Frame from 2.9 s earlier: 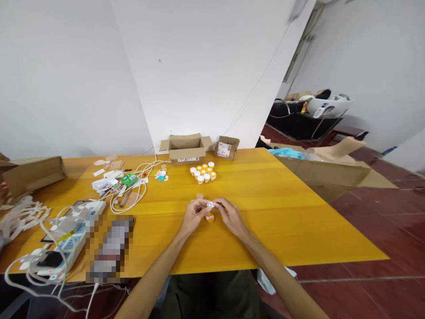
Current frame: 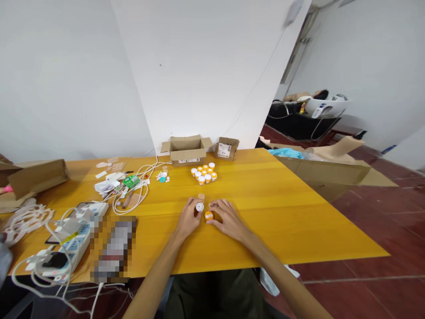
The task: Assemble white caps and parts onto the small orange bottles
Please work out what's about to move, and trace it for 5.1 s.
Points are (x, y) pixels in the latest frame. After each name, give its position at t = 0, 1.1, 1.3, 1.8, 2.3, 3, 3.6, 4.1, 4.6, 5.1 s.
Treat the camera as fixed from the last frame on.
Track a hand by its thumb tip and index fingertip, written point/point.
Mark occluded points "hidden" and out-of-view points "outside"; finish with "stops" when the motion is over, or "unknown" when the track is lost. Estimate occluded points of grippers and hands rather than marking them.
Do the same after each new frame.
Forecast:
white round cap: (200, 206) (204, 207) (205, 207) (210, 211) (213, 210) stops
left hand: (198, 212)/(205, 203) (203, 212)/(208, 203) (207, 211)/(209, 204) (212, 211)/(214, 208) (209, 208)/(214, 208) (198, 220)/(201, 210) (112, 250)/(108, 237) (121, 237)/(121, 224) stops
right hand: (207, 220)/(207, 214) (207, 220)/(205, 213) (208, 216)/(207, 209) (213, 211)/(207, 212) (215, 207)/(212, 210) (216, 208)/(214, 211) stops

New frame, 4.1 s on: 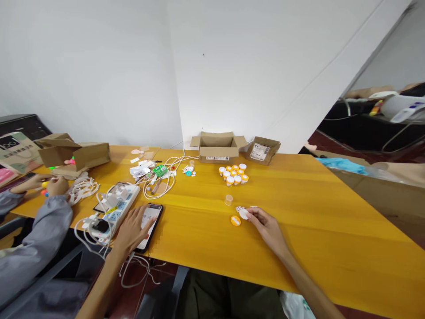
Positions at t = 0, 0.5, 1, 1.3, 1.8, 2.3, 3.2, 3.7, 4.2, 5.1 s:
left hand: (149, 218)/(149, 206) (150, 217)/(150, 207) (151, 219)/(150, 205) (182, 232)/(180, 215) (224, 236)/(224, 218) (234, 224)/(236, 220) (235, 222)/(236, 215) (235, 221)/(235, 214) (238, 223)/(237, 215) (241, 222)/(236, 216)
right hand: (246, 212)/(244, 215) (246, 212)/(243, 215) (246, 212)/(244, 215) (246, 213)/(244, 214) (248, 212)/(243, 214) (248, 212)/(245, 213) (244, 215)/(244, 221) (242, 214)/(237, 215) (240, 214)/(234, 216) (239, 214)/(234, 217)

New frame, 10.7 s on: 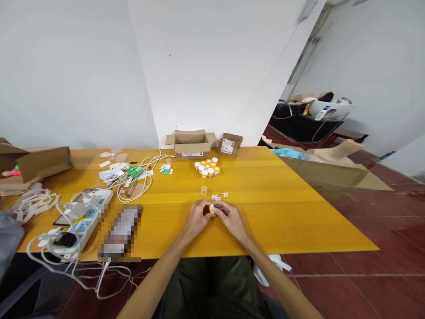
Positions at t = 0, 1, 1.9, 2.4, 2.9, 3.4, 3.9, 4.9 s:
white slotted plastic insert: (214, 198) (214, 198) (211, 195) (212, 191) (211, 191) (199, 184) (202, 187) (212, 196)
small white plastic clip: (226, 194) hidden hidden hidden (218, 196) (217, 205) stops
left hand: (214, 213)/(214, 208) (210, 213)/(211, 207) (207, 212)/(210, 204) (210, 207)/(207, 198) (212, 193)/(211, 192) (200, 184)/(198, 186) (204, 185)/(203, 189) (212, 192)/(213, 193)
right hand: (211, 207)/(209, 207) (224, 197)/(218, 197) (211, 196)/(208, 196) (213, 193)/(211, 195) (212, 193)/(210, 197) (220, 192)/(218, 193) (223, 189)/(219, 192) (214, 191)/(210, 190)

